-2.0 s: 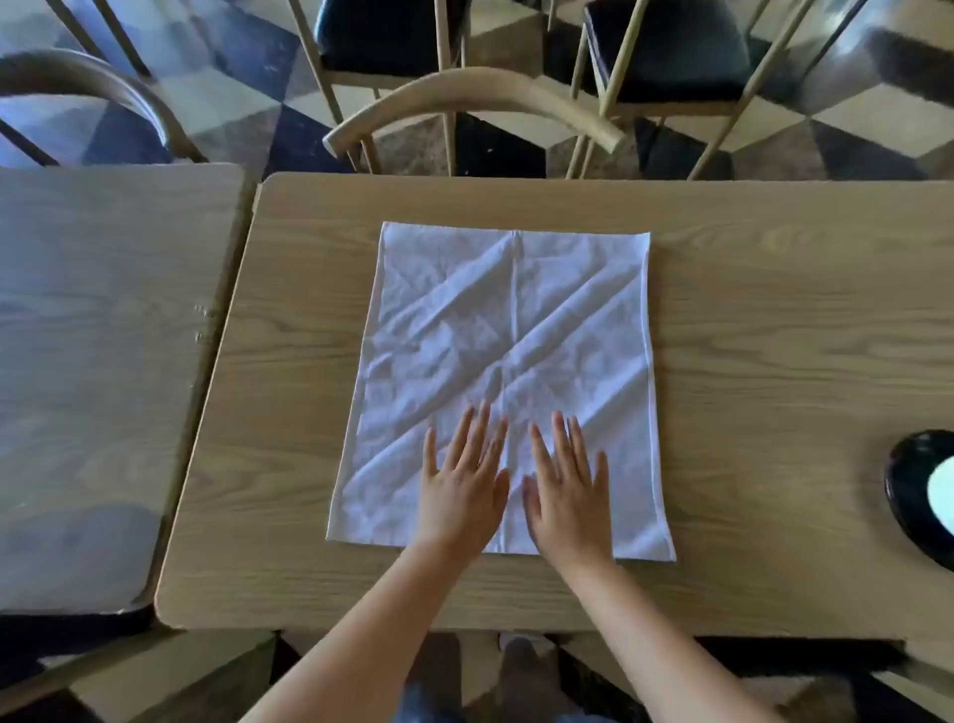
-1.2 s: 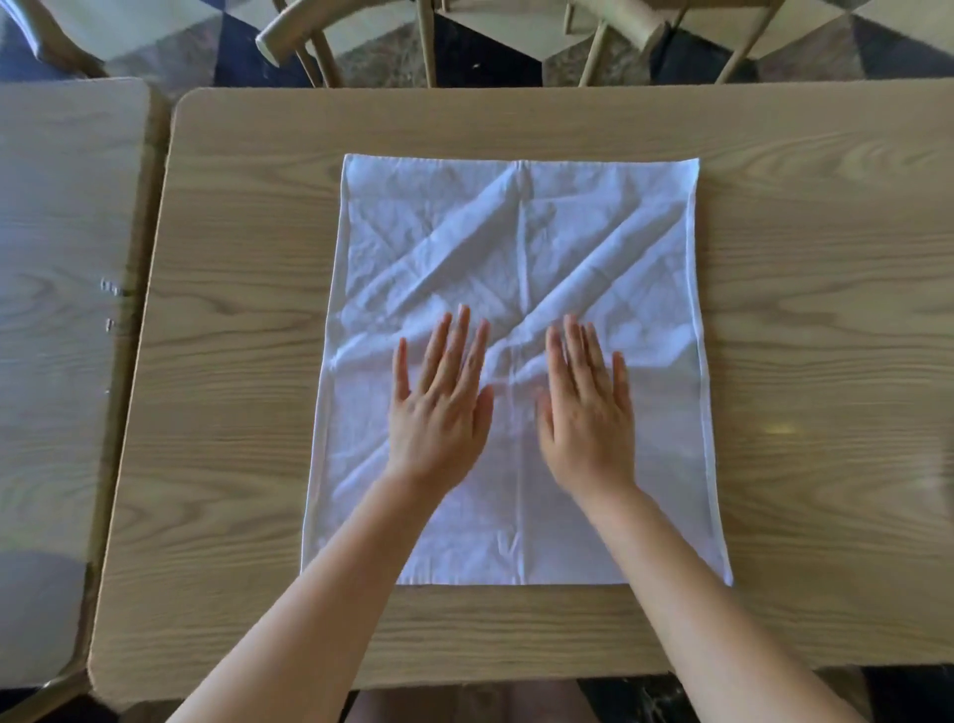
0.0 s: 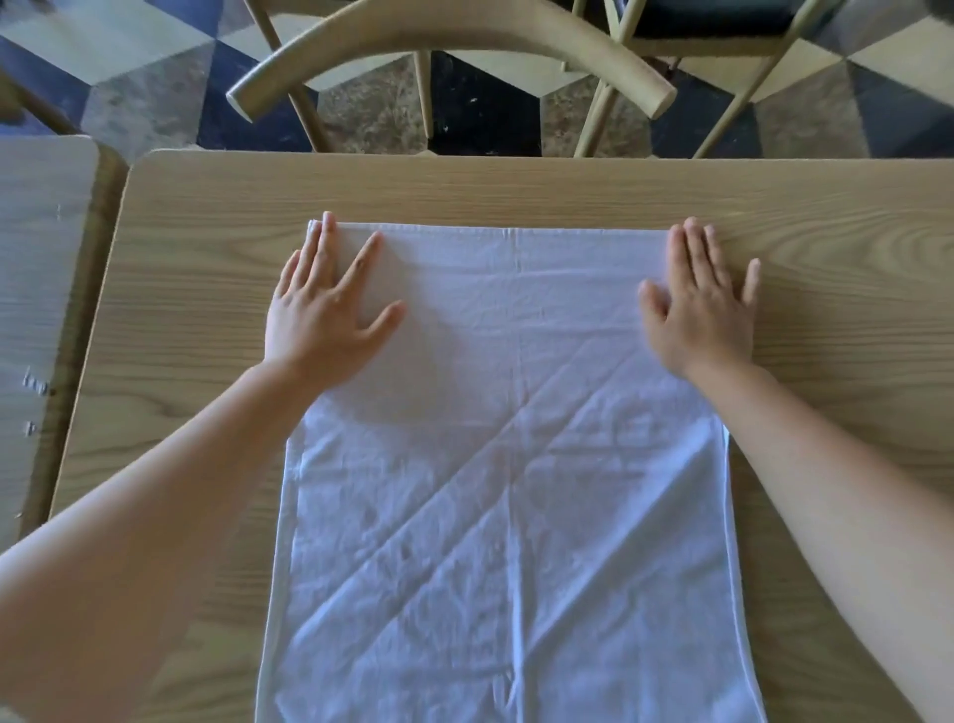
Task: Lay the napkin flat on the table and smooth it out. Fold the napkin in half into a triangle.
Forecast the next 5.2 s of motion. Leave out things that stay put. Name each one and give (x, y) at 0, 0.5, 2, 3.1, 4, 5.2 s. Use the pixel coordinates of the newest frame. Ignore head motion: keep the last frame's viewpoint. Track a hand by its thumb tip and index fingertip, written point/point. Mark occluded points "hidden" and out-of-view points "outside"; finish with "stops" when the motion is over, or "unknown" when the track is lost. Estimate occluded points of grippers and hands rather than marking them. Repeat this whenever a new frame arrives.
white cloth napkin: (510, 470) (510, 470) (456, 472) (437, 432) (458, 419) (458, 419)
left hand: (397, 301)/(372, 231) (563, 533)/(544, 451) (375, 557)/(378, 571) (335, 370)/(315, 302) (413, 366)/(382, 294) (402, 715)/(379, 622)
right hand: (652, 280)/(682, 228) (666, 607)/(649, 524) (421, 366)/(424, 366) (394, 321)/(381, 268) (549, 374)/(605, 315) (498, 504)/(537, 430)

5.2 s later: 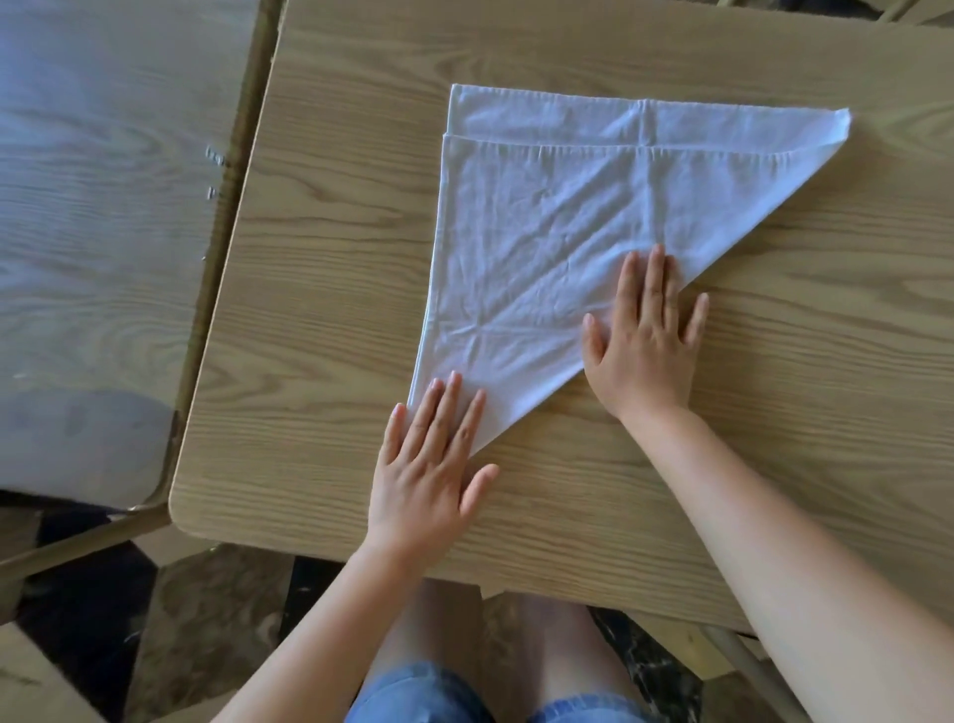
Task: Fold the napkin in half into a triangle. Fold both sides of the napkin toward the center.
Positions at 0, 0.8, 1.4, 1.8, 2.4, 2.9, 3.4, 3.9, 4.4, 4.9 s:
white cloth napkin: (566, 246) (556, 292) (553, 355) (556, 349) (558, 353) (565, 367) (571, 358) (571, 358) (558, 373) (598, 365)
left hand: (489, 457)/(473, 395) (596, 271)/(589, 188) (578, 350)/(576, 264) (552, 239)/(555, 187) (544, 236)/(545, 198) (491, 264)/(505, 254) (686, 302)/(690, 236) (535, 279)/(525, 208) (544, 275)/(544, 207) (602, 279)/(631, 216)
right hand: (589, 319)/(638, 258) (683, 258)/(740, 205) (726, 318)/(808, 284) (794, 289)/(814, 285) (794, 266)/(797, 247) (838, 310)/(819, 289) (697, 255)/(713, 200) (791, 282)/(827, 226) (793, 308)/(794, 294) (817, 467)/(843, 461)

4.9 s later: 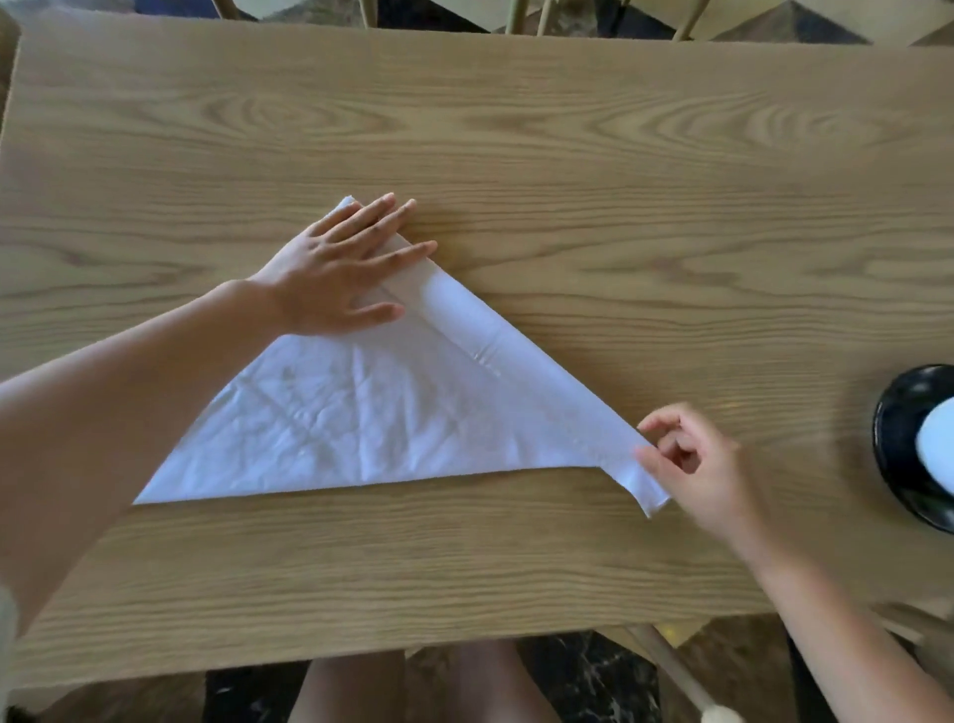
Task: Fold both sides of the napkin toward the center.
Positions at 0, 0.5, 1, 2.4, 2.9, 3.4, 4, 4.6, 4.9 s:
white cloth napkin: (380, 395) (412, 424) (362, 405) (325, 389) (339, 411) stops
left hand: (402, 303)/(424, 237) (436, 329)/(459, 264) (397, 290)/(388, 262) (396, 296)/(405, 278) (399, 289)/(410, 235) (390, 299)/(409, 252) (408, 330)/(412, 251) (233, 465)/(189, 402) (114, 506)/(55, 465)
right hand: (629, 449)/(642, 440) (639, 520)/(644, 518) (598, 445)/(588, 444) (426, 226)/(433, 204) (404, 343)/(435, 284) (416, 369)/(429, 303) (394, 454)/(417, 387) (405, 477)/(417, 409) (404, 474)/(416, 408)

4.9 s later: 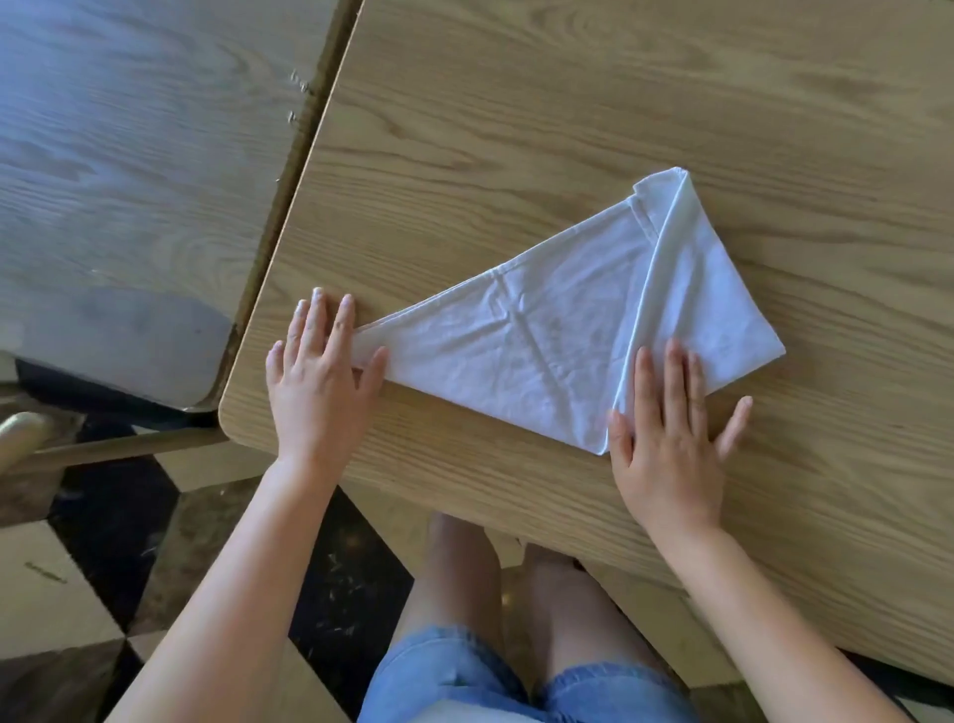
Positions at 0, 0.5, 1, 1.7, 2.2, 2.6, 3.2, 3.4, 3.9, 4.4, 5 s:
white cloth napkin: (589, 321) (588, 313) (622, 322) (628, 318) (634, 308) (634, 308) (634, 308) (634, 308) (654, 305) (863, 127) (677, 367)
left hand: (380, 347)/(346, 299) (402, 329)/(401, 329) (580, 244)/(629, 265) (601, 292)/(608, 243) (542, 330)/(532, 270) (605, 424)/(648, 374) (600, 251)/(597, 190) (605, 233)/(591, 190) (613, 222)/(621, 195) (677, 215)/(721, 192) (672, 395)/(684, 284)
right hand: (619, 408)/(648, 352) (552, 374)/(578, 321) (623, 243)/(617, 255) (678, 198)/(680, 163) (632, 215)/(637, 156) (633, 216)/(637, 154) (711, 212)/(746, 151) (712, 256)/(728, 228) (733, 241)/(731, 224) (897, 256)/(895, 226) (675, 376)/(697, 294)

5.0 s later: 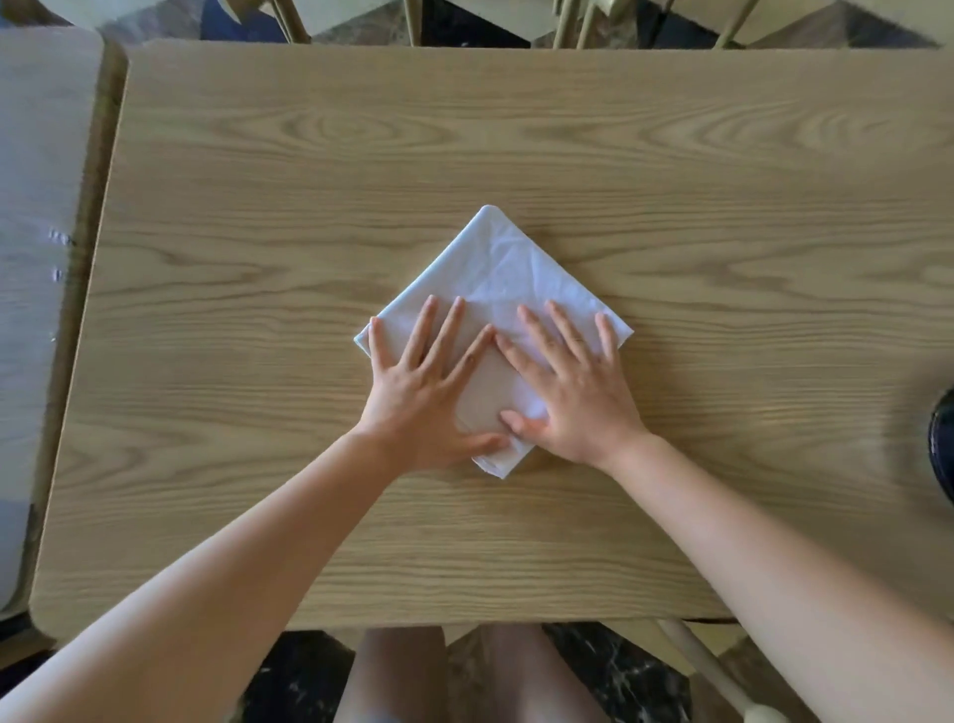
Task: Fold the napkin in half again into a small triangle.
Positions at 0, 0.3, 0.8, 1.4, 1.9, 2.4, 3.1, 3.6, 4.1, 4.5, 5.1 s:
white cloth napkin: (493, 340) (493, 340) (493, 340) (499, 409) (503, 353) (504, 352) (501, 357) stops
left hand: (502, 433)/(485, 328) (514, 511)/(494, 398) (476, 521)/(477, 468) (439, 453)/(454, 464) (437, 360)/(429, 359) (445, 340)/(436, 335) (491, 354)/(500, 298) (449, 425)/(449, 356) (481, 264)/(504, 303) (484, 264)/(509, 307) (507, 295)/(498, 299)
right hand: (502, 414)/(499, 334) (511, 481)/(510, 400) (536, 511)/(537, 487) (559, 454)/(546, 470) (566, 362)/(571, 360) (560, 341)/(573, 329) (514, 360)/(516, 304) (557, 399)/(545, 342) (579, 393)/(631, 360) (601, 394)/(627, 392) (619, 384)/(632, 376)

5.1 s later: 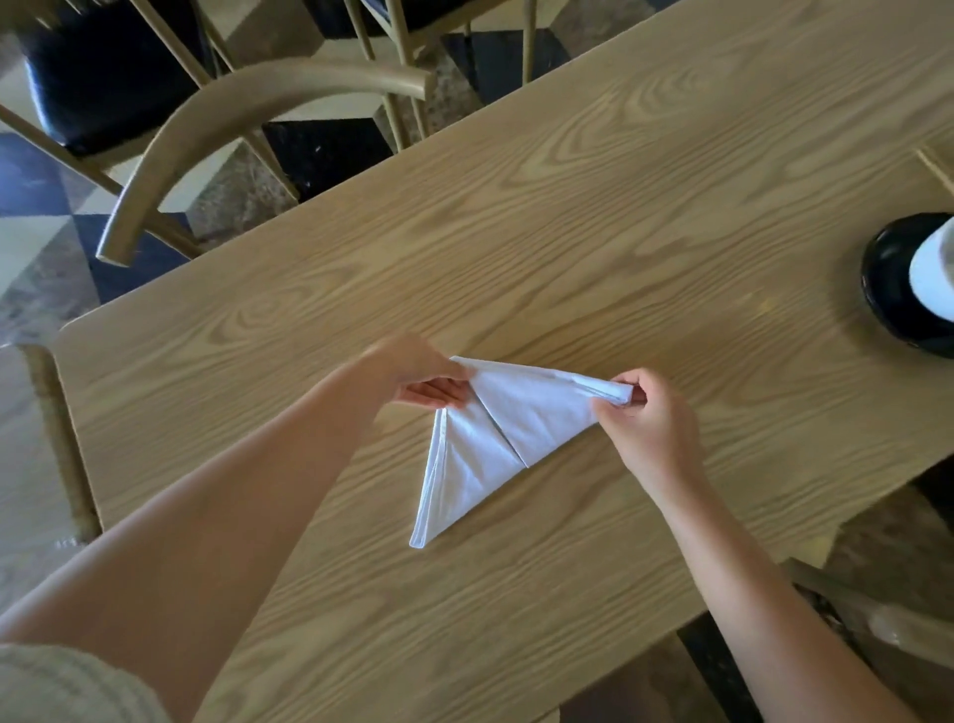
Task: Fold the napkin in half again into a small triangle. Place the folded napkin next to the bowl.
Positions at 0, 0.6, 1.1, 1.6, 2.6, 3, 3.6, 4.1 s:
white cloth napkin: (495, 432) (461, 452) (458, 455) (458, 457) (458, 457) (458, 457) (468, 467) (503, 451)
left hand: (470, 378)/(465, 386) (474, 373)/(457, 387) (429, 384)/(433, 396) (421, 391)/(426, 380) (424, 581)/(425, 515) (427, 589)/(426, 524) (444, 476)/(445, 463) (499, 470)/(489, 440)
right hand: (602, 404)/(607, 393) (499, 460)/(489, 456) (423, 506)/(417, 529) (445, 484)/(426, 467) (463, 488)/(429, 421) (462, 488)/(435, 422) (497, 454)/(509, 436) (544, 447)/(541, 434)

